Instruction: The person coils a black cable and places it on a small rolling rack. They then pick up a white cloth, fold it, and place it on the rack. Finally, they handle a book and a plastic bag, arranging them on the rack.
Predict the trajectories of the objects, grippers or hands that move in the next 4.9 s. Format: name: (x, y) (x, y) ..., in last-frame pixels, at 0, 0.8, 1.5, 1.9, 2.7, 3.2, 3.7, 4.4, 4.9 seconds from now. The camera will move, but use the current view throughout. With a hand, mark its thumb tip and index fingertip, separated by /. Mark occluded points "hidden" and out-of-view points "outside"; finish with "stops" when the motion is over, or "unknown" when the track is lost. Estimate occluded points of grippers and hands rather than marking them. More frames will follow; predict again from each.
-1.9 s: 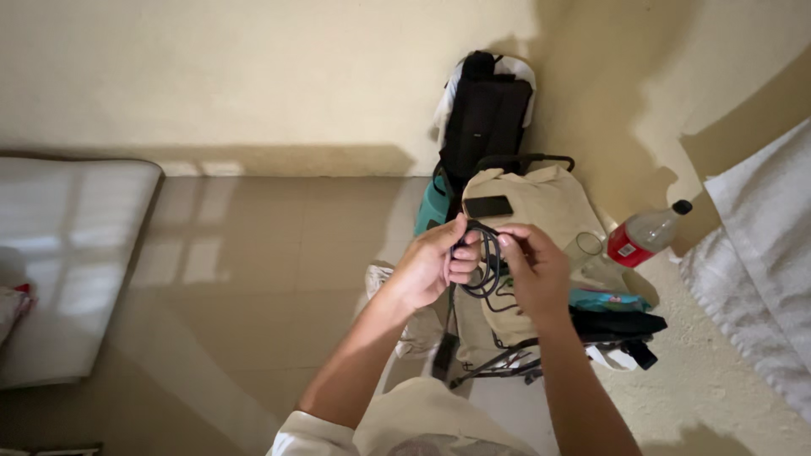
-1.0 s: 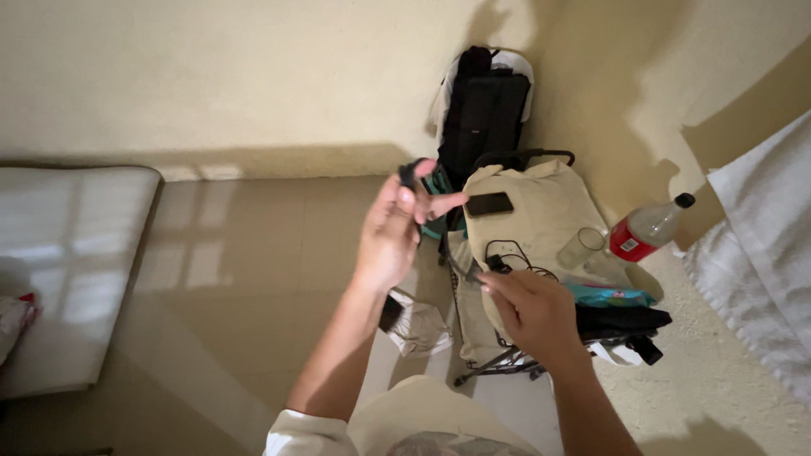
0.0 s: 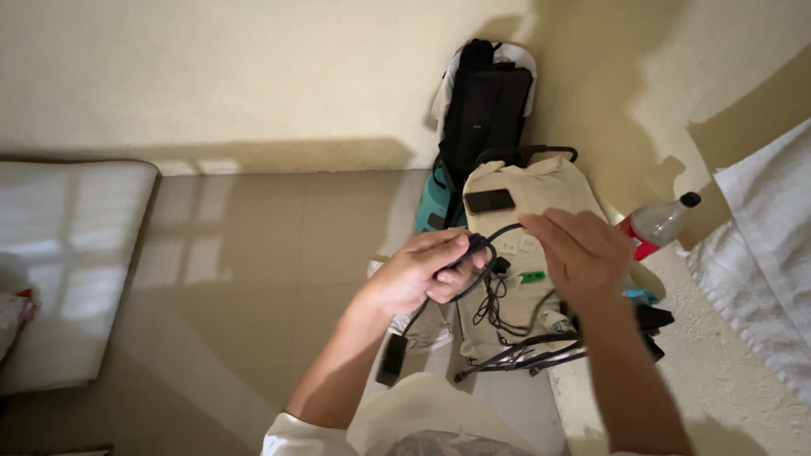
thick black cable with square power adapter: (473, 257) (457, 265) (406, 205) (424, 199) (487, 272) (478, 253) (461, 253) (409, 222) (387, 228)
left hand: (462, 241)/(477, 265) (428, 229)/(442, 256) (396, 206)/(418, 163) (436, 223)/(455, 190) (463, 269)/(478, 292) (457, 254)/(475, 277) (498, 249)/(464, 225) (406, 213)/(418, 194) (405, 233)/(384, 198)
right hand: (538, 228)/(529, 218) (522, 247)/(522, 237) (485, 304)/(477, 274) (507, 318)/(504, 303) (511, 265)/(500, 249) (486, 276)/(474, 254) (478, 285)/(483, 261) (476, 279)/(466, 280) (491, 279)/(489, 269)

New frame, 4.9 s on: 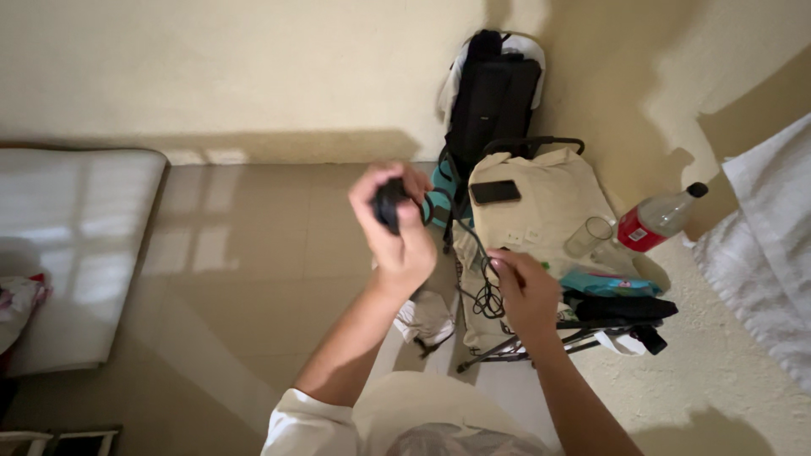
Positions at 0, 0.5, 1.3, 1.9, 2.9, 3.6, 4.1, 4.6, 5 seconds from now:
thick black cable with square power adapter: (394, 206) (435, 210) (446, 211) (419, 188) (477, 225) (432, 203) (444, 214) (372, 191) (455, 235)
left hand: (412, 206)/(392, 173) (468, 222)/(453, 183) (441, 184)/(458, 191) (434, 162)/(440, 168) (516, 253)/(504, 217) (464, 202)/(456, 199) (482, 200)/(473, 195) (392, 164)/(395, 165) (505, 255)/(474, 211)
right hand: (496, 262)/(493, 252) (507, 287)/(507, 283) (485, 267)/(481, 243) (470, 278)/(477, 263) (514, 229)/(521, 205) (545, 223)/(544, 208) (489, 265)/(491, 244) (515, 272)/(510, 254) (498, 302)/(478, 296)

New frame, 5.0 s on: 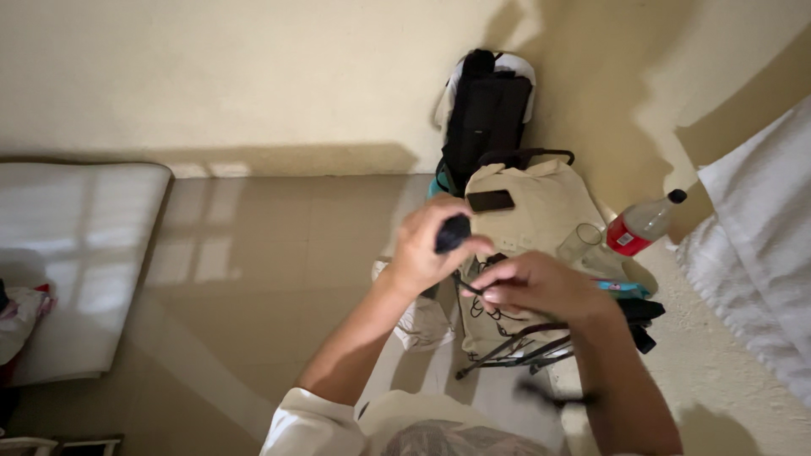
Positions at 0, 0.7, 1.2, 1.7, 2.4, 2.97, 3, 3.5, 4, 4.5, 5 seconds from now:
thick black cable with square power adapter: (451, 234) (436, 221) (423, 221) (404, 211) (406, 221) (432, 236) (432, 236) (443, 239) (404, 242) (373, 247) (358, 258)
left hand: (495, 251)/(467, 212) (470, 229)/(459, 216) (465, 237)/(459, 202) (426, 191)/(426, 192) (429, 195)/(428, 195) (449, 212)/(453, 215) (448, 212)/(453, 214) (482, 254)/(463, 234) (436, 258)/(426, 232) (396, 245)/(391, 232) (386, 246)/(373, 234)
right hand: (491, 296)/(473, 291) (587, 199)/(598, 176) (506, 232)/(508, 222) (464, 272)/(461, 258) (437, 314)/(441, 298) (465, 273)/(473, 264) (466, 268)/(476, 259) (479, 245)/(490, 237) (491, 253)/(472, 237) (450, 261)/(443, 240) (412, 253)/(426, 228)

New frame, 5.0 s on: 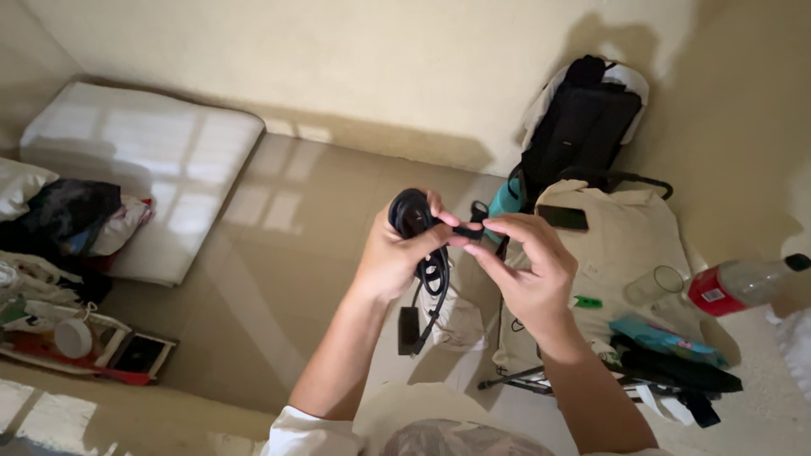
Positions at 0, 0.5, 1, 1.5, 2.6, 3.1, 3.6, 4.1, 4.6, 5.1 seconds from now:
thick black cable with square power adapter: (418, 234) (420, 229) (386, 229) (402, 221) (403, 213) (427, 222) (448, 232) (479, 242) (487, 241) (543, 215)
left hand: (448, 230)/(438, 214) (447, 230)/(440, 211) (417, 228)/(404, 208) (430, 221)/(419, 199) (435, 216)/(428, 195) (454, 220)/(449, 208) (474, 228)/(470, 216) (502, 240)/(494, 238) (491, 254)/(502, 223) (463, 257)/(477, 237)
right hand: (473, 243)/(493, 220) (485, 243)/(487, 234) (573, 223)/(565, 211) (501, 264)/(507, 263) (539, 253)/(521, 230) (481, 251)/(480, 219) (451, 274)/(463, 227) (468, 273)/(483, 237) (480, 274)/(488, 243) (523, 238)/(532, 226)

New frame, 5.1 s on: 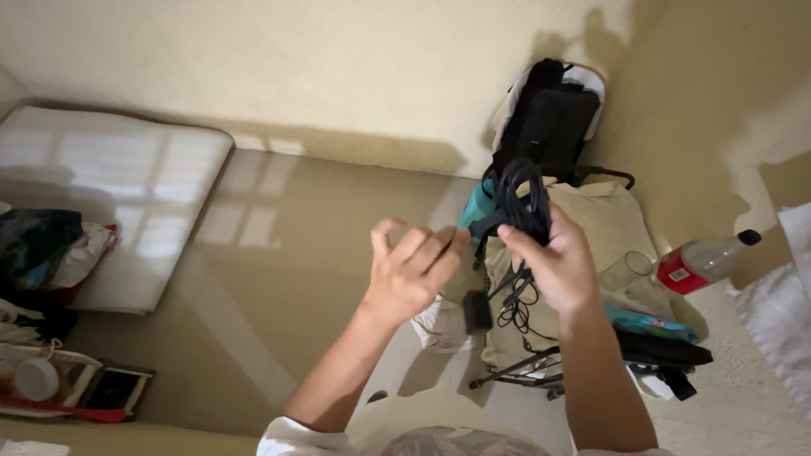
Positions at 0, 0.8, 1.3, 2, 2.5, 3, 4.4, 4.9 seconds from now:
thick black cable with square power adapter: (522, 209) (455, 262) (456, 266) (514, 214) (540, 259) (583, 261) (612, 215) (612, 215)
left hand: (450, 255)/(462, 234) (461, 248)/(464, 244) (463, 245)/(461, 246) (447, 250)/(446, 247) (441, 259)/(447, 266) (506, 261)/(498, 259) (570, 256)/(562, 248) (512, 305)/(504, 310)
right hand: (504, 232)/(512, 221) (487, 274)/(476, 260) (480, 263)/(470, 244) (495, 219)/(515, 194) (523, 257)/(558, 233) (597, 267)/(610, 252) (612, 251)/(611, 241) (553, 294)/(548, 291)

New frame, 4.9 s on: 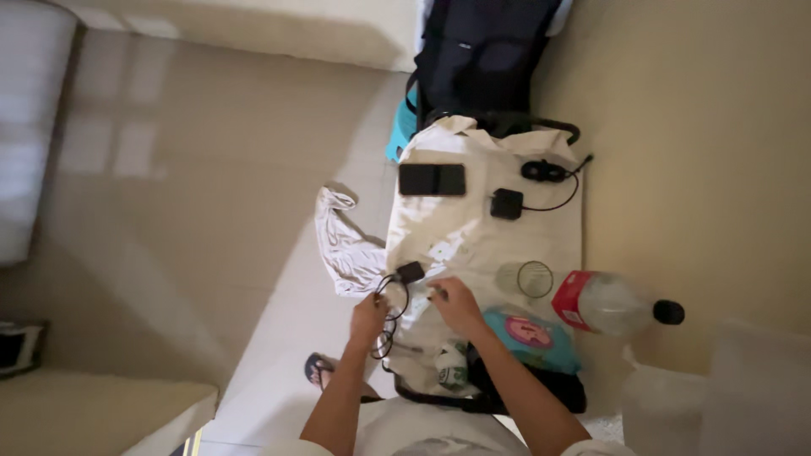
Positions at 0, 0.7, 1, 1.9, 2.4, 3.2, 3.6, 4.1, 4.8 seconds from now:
thin black cable with USB wall plug: (390, 308) (320, 356) (244, 391) outside outside outside outside outside outside
left hand: (389, 295)/(384, 295) (298, 300)/(331, 295) (237, 367)/(247, 361) (179, 373)/(233, 356) outside/(196, 445) outside outside outside outside
right hand: (433, 291)/(431, 284) (401, 322)/(402, 326) (386, 374)/(390, 374) outside outside/(210, 423) outside outside outside/(249, 455) outside

